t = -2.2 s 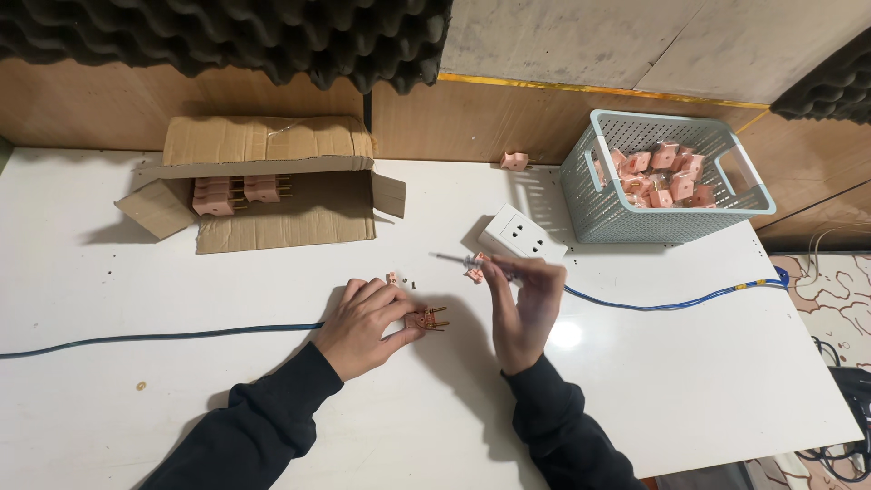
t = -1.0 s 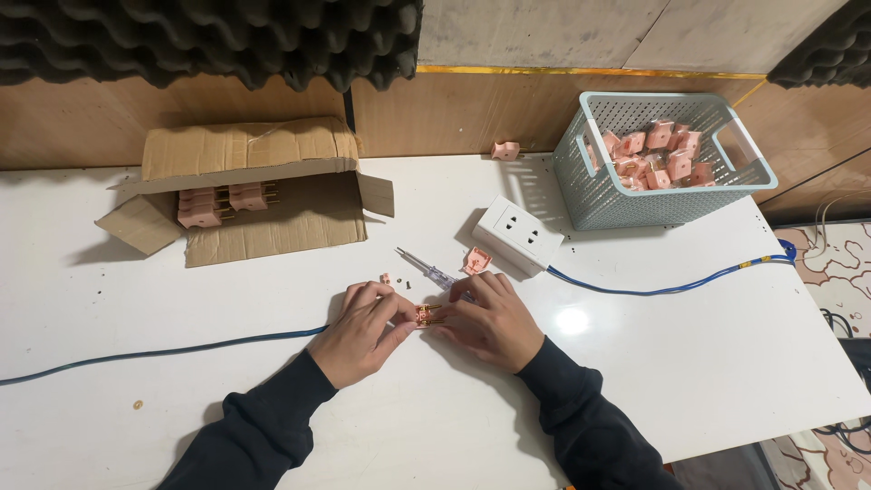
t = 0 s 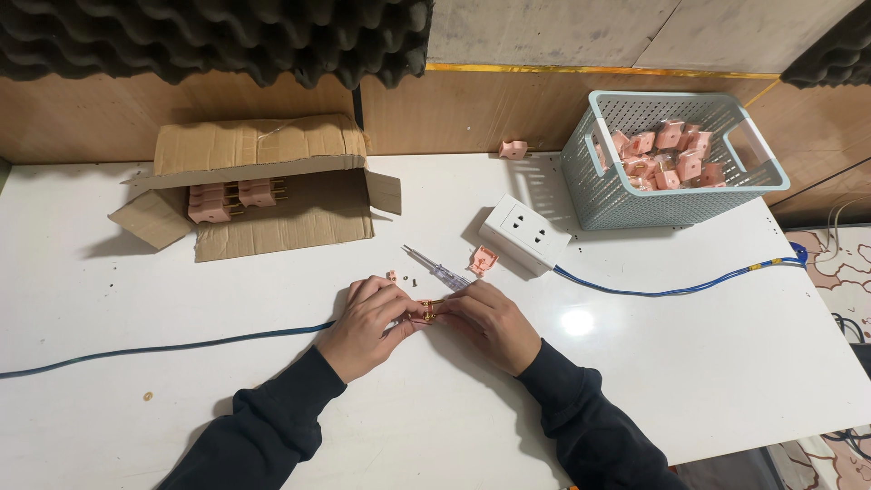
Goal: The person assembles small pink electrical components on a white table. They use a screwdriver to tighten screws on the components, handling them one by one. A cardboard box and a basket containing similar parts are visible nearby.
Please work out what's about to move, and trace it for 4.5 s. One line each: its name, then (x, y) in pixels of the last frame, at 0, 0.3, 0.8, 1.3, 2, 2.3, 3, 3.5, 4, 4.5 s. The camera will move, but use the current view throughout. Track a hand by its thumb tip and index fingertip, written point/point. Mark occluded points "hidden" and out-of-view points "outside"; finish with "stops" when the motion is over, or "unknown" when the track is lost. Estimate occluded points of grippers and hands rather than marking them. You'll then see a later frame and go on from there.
left hand: (421, 323)/(423, 317) (418, 323)/(417, 320) (418, 322)/(415, 319) (419, 319)/(417, 317) (418, 317)/(414, 317) (419, 323)/(416, 317) (415, 314)/(419, 313) (417, 317)/(420, 318) (414, 320)/(421, 298) (412, 320)/(419, 305)

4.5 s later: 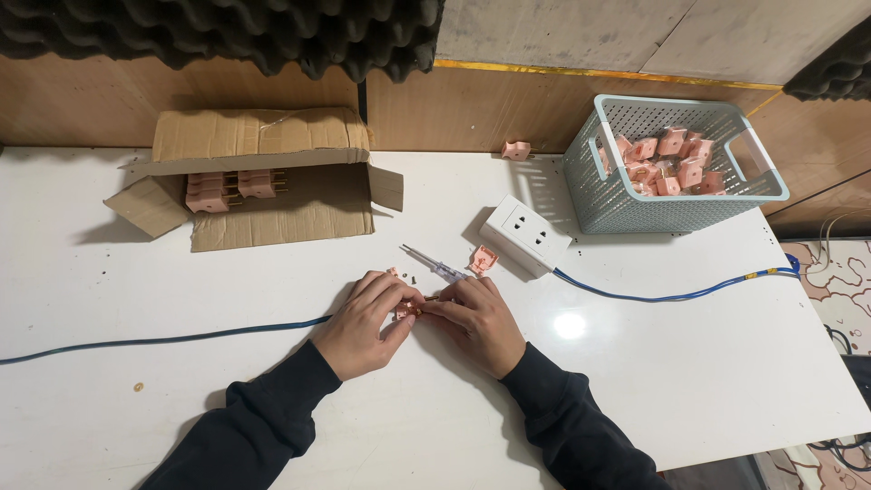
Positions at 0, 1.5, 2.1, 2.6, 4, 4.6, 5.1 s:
clear-handled tester screwdriver: (435, 265) (435, 265) (443, 266) (483, 244) (453, 285) (439, 296) (432, 289)
right hand: (428, 313)/(421, 305) (441, 317)/(431, 315) (464, 284)/(466, 268) (508, 236)/(506, 236) (447, 295)/(452, 270) (435, 309)/(433, 270) (433, 295)/(427, 267)

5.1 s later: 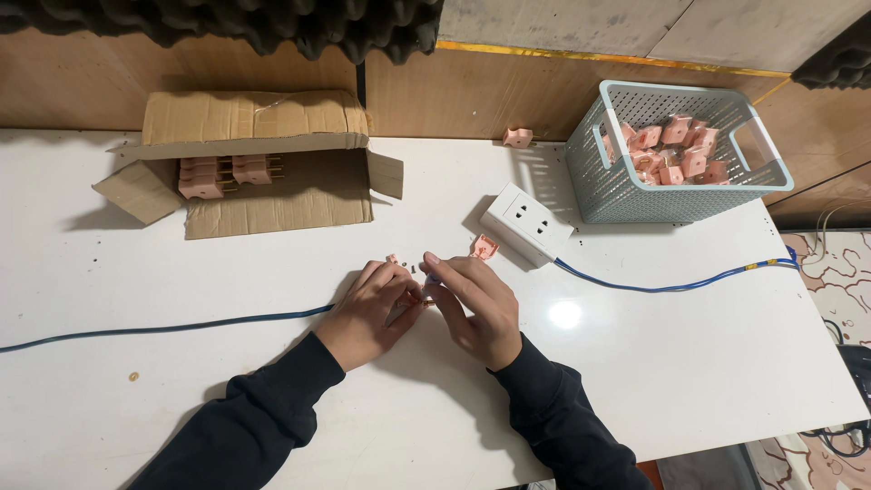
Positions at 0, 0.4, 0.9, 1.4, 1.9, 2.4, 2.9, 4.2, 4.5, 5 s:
right hand: (433, 287)/(428, 258) (428, 293)/(426, 270) (431, 289)/(422, 267) (451, 277)/(432, 252) (427, 290)/(426, 259) (437, 287)/(421, 263) (438, 293)/(426, 263) (446, 286)/(432, 255) (461, 282)/(447, 247) (437, 287)/(438, 255)

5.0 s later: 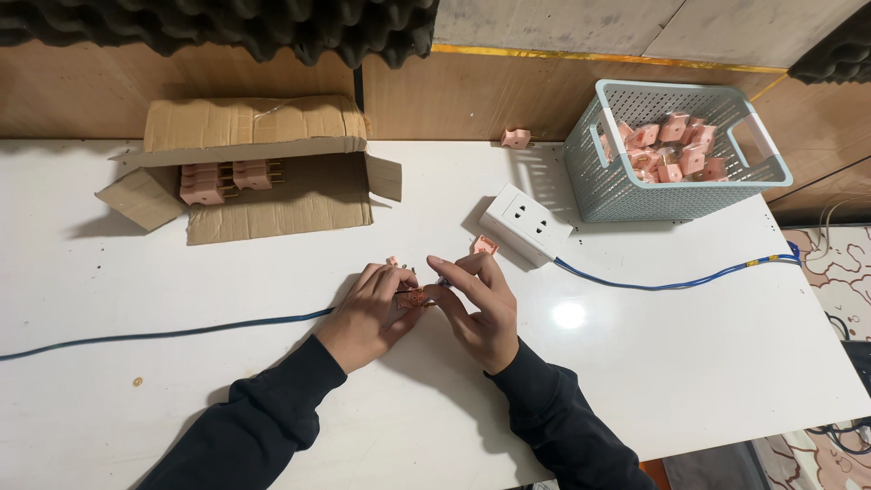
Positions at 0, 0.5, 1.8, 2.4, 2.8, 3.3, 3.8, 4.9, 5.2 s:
clear-handled tester screwdriver: (441, 282) (436, 281) (467, 267) (476, 262) (467, 266) (459, 270) (461, 268) (478, 251) (483, 246)
left hand: (416, 313)/(415, 287) (418, 313)/(417, 282) (411, 301)/(398, 260) (412, 298)/(405, 263) (413, 306)/(410, 274) (416, 307)/(412, 278) (416, 306)/(411, 278) (416, 307)/(414, 287) (412, 307)/(410, 287)
right hand: (435, 287)/(436, 255) (440, 284)/(430, 255) (481, 265)/(490, 239) (488, 257)/(499, 229) (479, 262)/(488, 233) (460, 267)/(462, 240) (469, 261)/(469, 236) (451, 272)/(442, 245) (476, 254)/(466, 250)

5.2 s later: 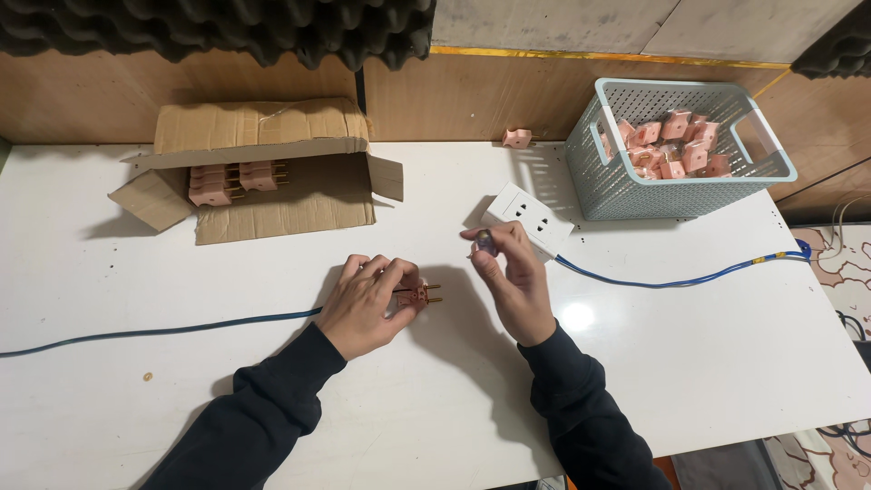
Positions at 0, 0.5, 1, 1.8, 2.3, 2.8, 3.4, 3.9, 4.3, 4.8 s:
clear-handled tester screwdriver: (483, 244) (451, 265) (448, 269) (436, 273) (431, 273) (437, 272) stops
right hand: (476, 252)/(466, 248) (465, 261)/(455, 243) (455, 270)/(447, 250) (428, 280)/(423, 251) (436, 270)/(421, 249) (434, 271)/(430, 245) (441, 262)/(434, 245) (452, 262)/(431, 237) (442, 264)/(428, 242) (432, 277)/(428, 252)

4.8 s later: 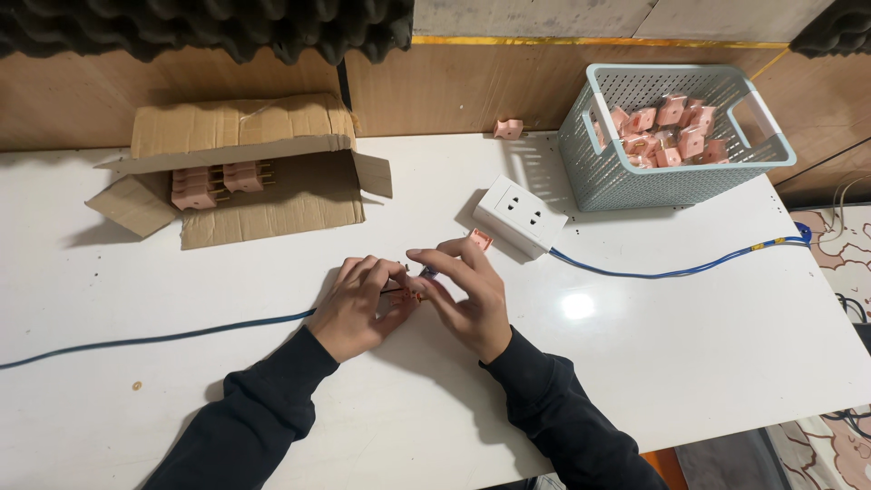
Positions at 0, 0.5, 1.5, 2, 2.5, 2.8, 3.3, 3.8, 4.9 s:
clear-handled tester screwdriver: (427, 272) (422, 276) (423, 276) (431, 270) (429, 271) (440, 269) (442, 238) (437, 252) (437, 252)
left hand: (409, 305)/(401, 284) (410, 306)/(400, 289) (408, 305)/(398, 289) (408, 304)/(401, 288) (408, 304)/(400, 289) (410, 305)/(400, 288) (405, 313)/(393, 276) (395, 303)/(395, 281) (389, 303)/(387, 280)
right hand: (419, 276)/(414, 251) (428, 274)/(406, 255) (431, 277)/(415, 249) (424, 276)/(420, 248) (430, 277)/(423, 242) (431, 272)/(435, 247) (452, 248)/(454, 247) (493, 234)/(484, 215) (483, 260)/(469, 245)

